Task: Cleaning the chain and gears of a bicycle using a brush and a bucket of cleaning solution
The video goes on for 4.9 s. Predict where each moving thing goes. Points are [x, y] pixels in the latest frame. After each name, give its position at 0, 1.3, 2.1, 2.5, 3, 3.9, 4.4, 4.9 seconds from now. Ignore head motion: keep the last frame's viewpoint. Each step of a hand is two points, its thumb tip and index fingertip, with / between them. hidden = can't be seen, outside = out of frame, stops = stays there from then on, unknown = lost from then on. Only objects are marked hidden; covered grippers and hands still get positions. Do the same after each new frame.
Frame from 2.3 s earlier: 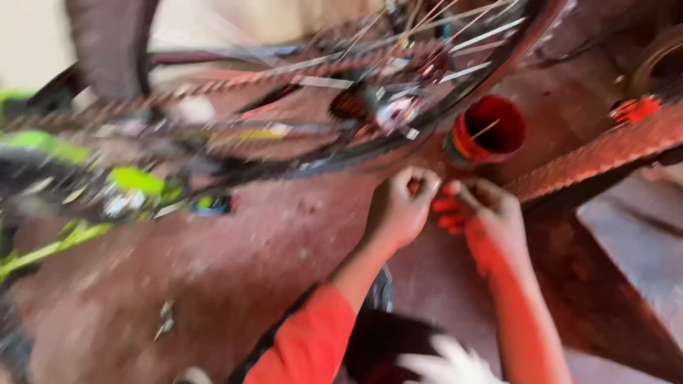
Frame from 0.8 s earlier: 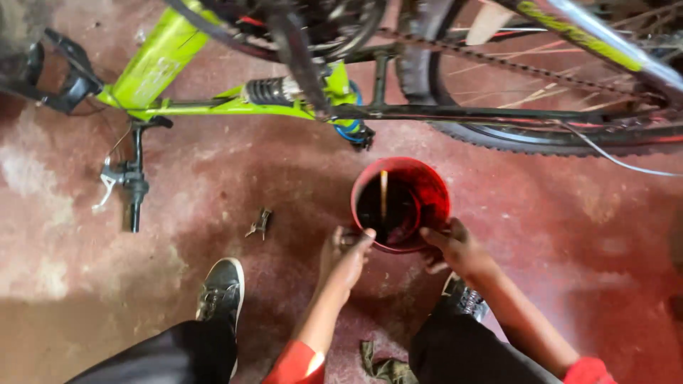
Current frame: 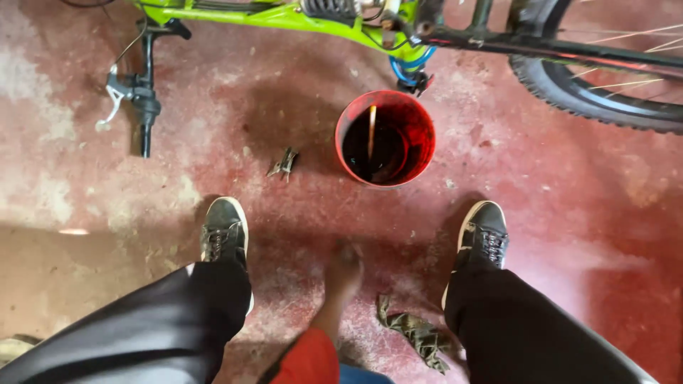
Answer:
red plastic bucket: [385, 139] [385, 139] [364, 161] [319, 111] outside outside hidden hidden
dirty olive rag: [416, 334] [314, 190] [311, 172] [186, 51] hidden hidden hidden hidden
orange toothbrush: [371, 132] [371, 132] [371, 132] [371, 132] outside outside outside outside
left hand: [356, 253]/[356, 263] [312, 184]/[323, 187] [323, 176]/[304, 184] [249, 77]/[232, 99] outside outside outside outside
right hand: [457, 355]/[457, 345] [566, 242]/[559, 238] [404, 185]/[402, 201] [361, 170]/[357, 185] outside [330, 43]/[308, 32] [349, 12]/outside outside

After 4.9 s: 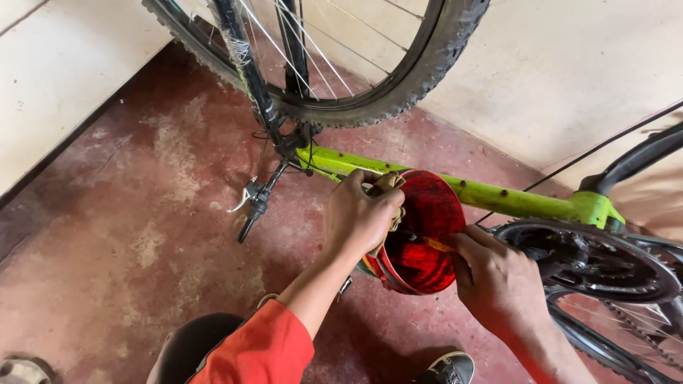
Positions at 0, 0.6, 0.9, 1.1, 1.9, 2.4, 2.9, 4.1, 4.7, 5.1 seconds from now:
red plastic bucket: [411, 235] [416, 220] [417, 220] [424, 232] [422, 235] [421, 236] [407, 232] [403, 231] [405, 229] [397, 222]
dirty olive rag: [385, 194] [385, 196] [388, 197] [395, 212] [399, 216] [399, 217] [389, 213] [387, 210] [385, 212] [374, 209]
orange toothbrush: [435, 244] [474, 249] [557, 228] [579, 191] [564, 198] [561, 193] [549, 179] [519, 180] [513, 179] [523, 171]
left hand: [397, 194]/[384, 191] [389, 178]/[374, 179] [389, 179]/[371, 187] [395, 189]/[376, 202] [399, 193]/[374, 200] [402, 195]/[375, 200] [389, 193]/[365, 197] [385, 190]/[360, 193] [383, 190]/[361, 194] [368, 183]/[348, 193]
right hand: [461, 261]/[453, 246] [502, 275]/[485, 253] [614, 257]/[601, 235] [632, 208]/[618, 187] [611, 206]/[593, 198] [610, 201]/[592, 193] [597, 188]/[578, 180] [557, 180]/[547, 178] [557, 176]/[542, 175] [567, 167]/[552, 162]

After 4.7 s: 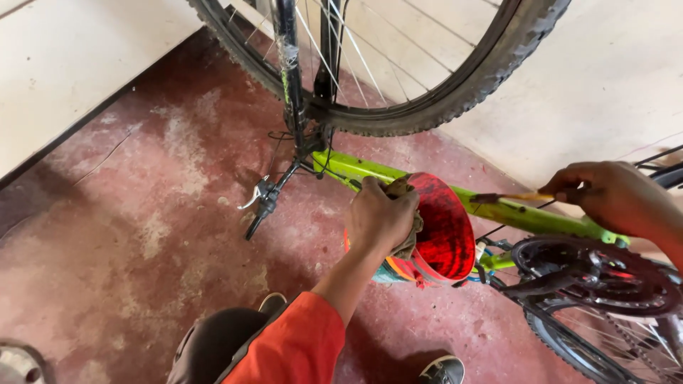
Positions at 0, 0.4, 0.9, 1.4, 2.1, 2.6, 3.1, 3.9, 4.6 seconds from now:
red plastic bucket: [427, 233] [420, 225] [359, 195] [352, 210] [379, 214] [377, 210] [373, 212] [369, 219] [367, 213]
dirty olive rag: [408, 215] [398, 212] [330, 182] [329, 213] [366, 232] [365, 227] [362, 227] [343, 226] [343, 233]
orange toothbrush: [521, 197] [531, 191] [463, 171] [434, 167] [411, 174] [407, 174] [416, 178] [402, 203] hidden
left hand: [410, 193]/[385, 195] [396, 186]/[372, 193] [331, 180]/[313, 181] [333, 213]/[322, 216] [362, 223]/[351, 230] [362, 222]/[351, 228] [360, 222]/[347, 228] [343, 224]/[335, 219] [350, 230]/[333, 221]
right hand: [567, 199]/[553, 196] [576, 191]/[562, 185] [499, 206]/[486, 185] [460, 188]/[448, 173] [436, 196]/[425, 180] [431, 200]/[421, 183] [440, 204]/[429, 185] [429, 226]/[415, 208] [392, 245]/[394, 256]

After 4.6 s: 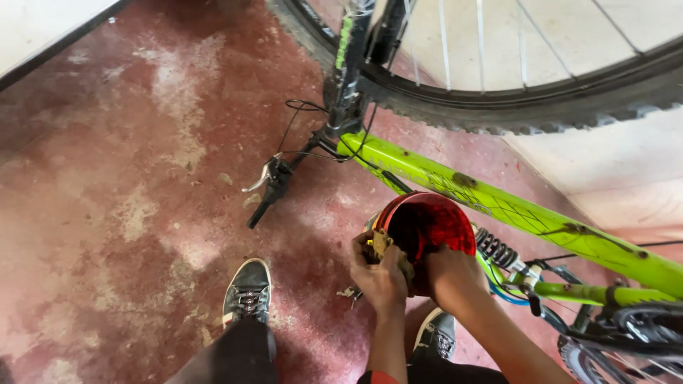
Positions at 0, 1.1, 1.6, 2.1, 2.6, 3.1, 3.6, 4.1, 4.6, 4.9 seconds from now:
red plastic bucket: [423, 233] [368, 214] [361, 208] [362, 208] [362, 207] [361, 207] [366, 214] [448, 314] [465, 341] [463, 334]
dirty olive rag: [388, 252] [351, 236] [346, 229] [344, 227] [346, 226] [343, 226] [352, 228] [430, 299] [442, 328] [438, 320]
orange toothbrush: hidden [406, 217] [416, 167] [419, 177] [416, 174] [416, 173] [440, 198] [449, 336] [465, 349] [477, 358]
left hand: [398, 250]/[378, 235] [356, 229]/[326, 228] [354, 223]/[326, 222] [353, 217]/[322, 221] [353, 218]/[322, 222] [355, 216]/[319, 222] [359, 227]/[335, 227] [437, 301]/[419, 287] [453, 338]/[433, 315] [447, 320]/[427, 306]
right hand: [439, 270]/[436, 280] [429, 226]/[422, 216] [440, 193]/[424, 178] [438, 205]/[422, 192] [436, 205]/[420, 187] [435, 200]/[420, 186] [470, 233]/[452, 210] [453, 339]/[456, 338] [451, 380]/[447, 374] outside/[497, 366]

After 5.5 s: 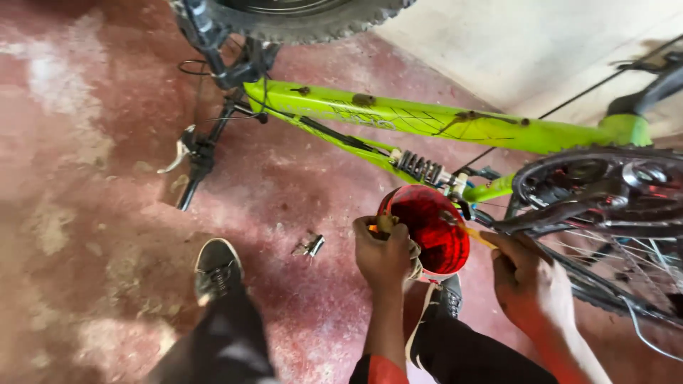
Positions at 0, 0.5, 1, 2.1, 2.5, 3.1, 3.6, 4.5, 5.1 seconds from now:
red plastic bucket: [427, 233] [411, 226] [401, 223] [397, 223] [401, 221] [399, 219] [399, 219] [394, 222] [391, 219]
dirty olive rag: [399, 237] [388, 237] [379, 233] [384, 226] [381, 226] [382, 234] [382, 232] [381, 230] [378, 224]
orange toothbrush: [473, 233] [456, 228] [430, 239] [443, 256] [440, 241] [460, 205] [463, 209] [456, 217] [447, 214]
left hand: [395, 229]/[382, 223] [387, 227]/[371, 223] [382, 230]/[368, 223] [385, 220]/[369, 219] [384, 222]/[367, 221] [383, 231]/[368, 232] [385, 227]/[368, 228] [385, 226]/[366, 221] [384, 222]/[365, 219]
right hand: [500, 258]/[485, 235] [490, 255]/[474, 235] [450, 255]/[441, 244] [464, 268]/[456, 256] [465, 264]/[451, 245] [485, 251]/[472, 224] [497, 257]/[475, 222] [488, 258]/[467, 227] [480, 261]/[460, 222]

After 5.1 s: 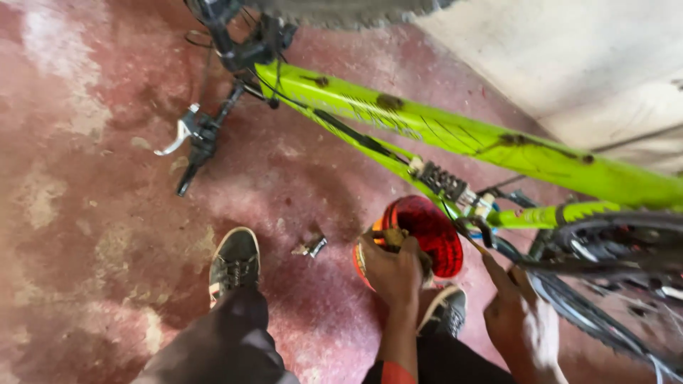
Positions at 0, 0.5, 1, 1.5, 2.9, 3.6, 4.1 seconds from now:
red plastic bucket: [416, 240] [415, 242] [414, 237] [420, 240] [423, 238] [443, 248] [442, 250]
dirty olive rag: [401, 243] [398, 245] [399, 241] [405, 245] [405, 246] [425, 251] [425, 245]
orange toothbrush: [475, 243] [474, 249] [482, 254] [485, 253] [434, 260] [506, 262] [502, 254]
left hand: [408, 243]/[388, 236] [405, 243]/[384, 234] [407, 241]/[382, 231] [411, 243]/[390, 237] [411, 245]/[391, 234] [427, 245]/[407, 241] [431, 241]/[407, 241]
right hand: [504, 298]/[489, 254] [496, 297]/[485, 258] [499, 286]/[497, 277] [499, 278]/[497, 273] [446, 265]/[447, 263] [532, 300]/[525, 273] [523, 298]/[517, 271]

